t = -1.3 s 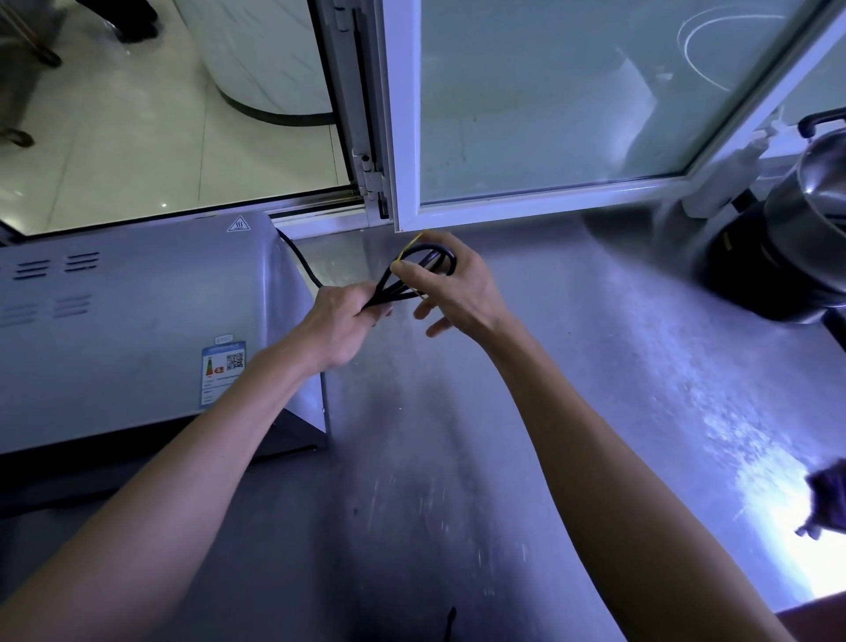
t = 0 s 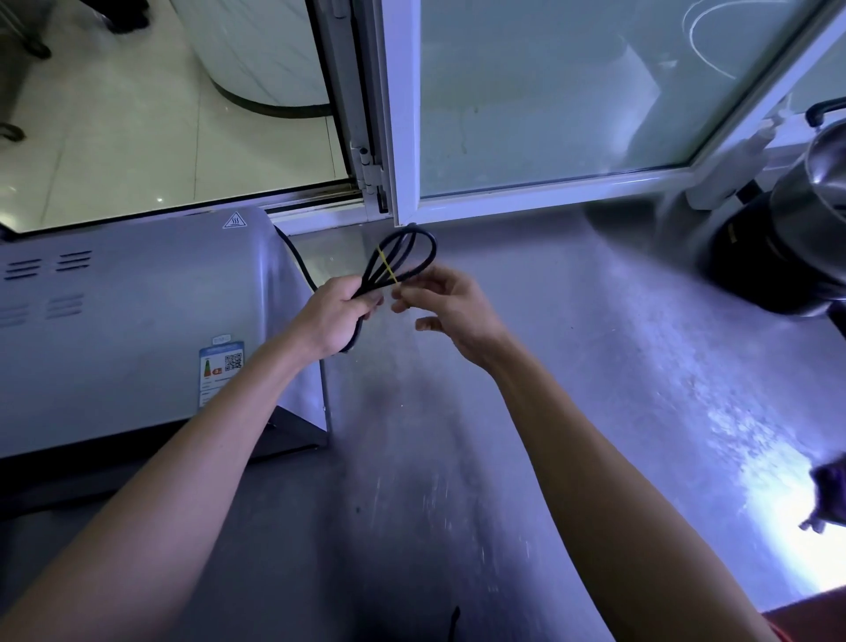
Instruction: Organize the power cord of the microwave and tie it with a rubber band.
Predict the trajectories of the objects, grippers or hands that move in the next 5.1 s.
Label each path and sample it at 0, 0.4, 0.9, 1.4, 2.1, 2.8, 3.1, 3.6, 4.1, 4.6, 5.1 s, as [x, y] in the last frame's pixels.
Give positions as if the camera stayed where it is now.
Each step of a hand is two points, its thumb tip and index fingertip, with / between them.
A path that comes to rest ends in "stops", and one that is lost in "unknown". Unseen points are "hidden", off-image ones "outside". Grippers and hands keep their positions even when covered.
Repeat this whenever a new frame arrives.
black power cord: [381, 271] [378, 268] [380, 269] [395, 276] [415, 297] [419, 319] [420, 321] [416, 327] [419, 322] [422, 324] [424, 317]
yellow rubber band: [389, 266] [393, 281] [396, 286] [433, 296] [423, 301] [425, 327] [428, 329] [424, 333] [428, 326] [432, 329] [437, 320]
left hand: [376, 290]/[371, 309] [374, 288]/[370, 305] [376, 286]/[376, 302] [390, 288]/[387, 304] [371, 294]/[383, 296] [367, 285]/[381, 295] [366, 285]/[384, 295] [357, 280]/[390, 292] [365, 284]/[389, 290] [367, 285]/[386, 292] [372, 281]/[383, 296]
right hand: [405, 295]/[402, 288] [423, 324]/[401, 329] [415, 311]/[397, 344] [474, 296]/[419, 310] [492, 272]/[432, 315] [470, 296]/[439, 339] [468, 302]/[442, 345] [467, 303]/[439, 355] [464, 301]/[438, 347] [471, 294]/[439, 351] [443, 309]/[446, 332]

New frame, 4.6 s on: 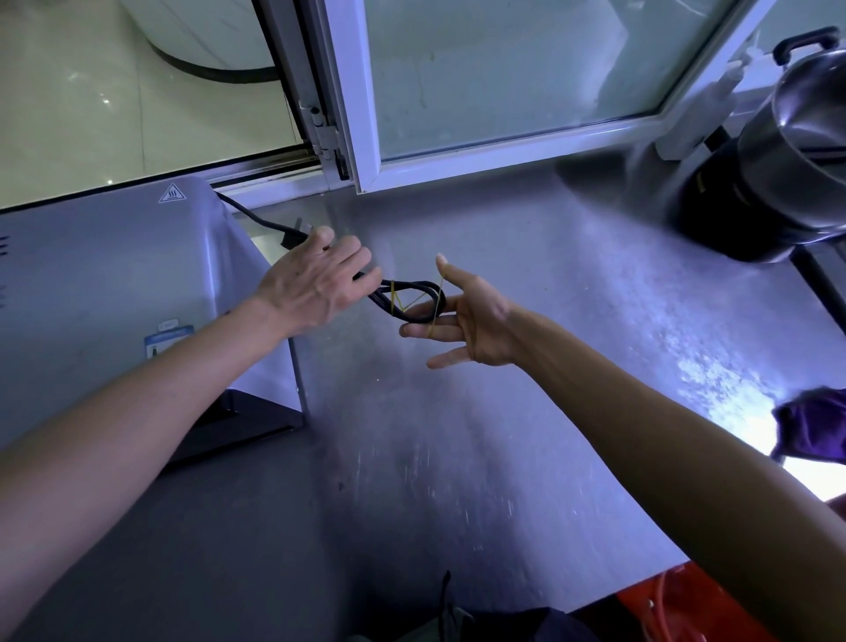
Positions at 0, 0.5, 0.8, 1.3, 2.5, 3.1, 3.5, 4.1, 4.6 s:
black power cord: [389, 294] [390, 287] [392, 279] [394, 279] [388, 279] [386, 278] [393, 268] [372, 239] [364, 248]
yellow rubber band: [399, 299] [405, 289] [404, 282] [407, 282] [378, 281] [382, 279] [384, 268] [367, 236] [359, 245]
left hand: [327, 256]/[348, 263] [331, 251]/[345, 267] [342, 256]/[351, 268] [361, 283]/[364, 279] [376, 281]/[371, 298] [391, 299]/[380, 283] [375, 274]/[373, 266] [355, 239]/[356, 236] [344, 255]/[348, 246]
right hand: [437, 259]/[409, 321] [410, 277]/[414, 301] [414, 264]/[420, 281] [425, 253]/[423, 269] [422, 243]/[425, 260] [430, 246]/[430, 257] [428, 258]/[429, 258] [407, 253]/[401, 242] [405, 268]/[395, 256]

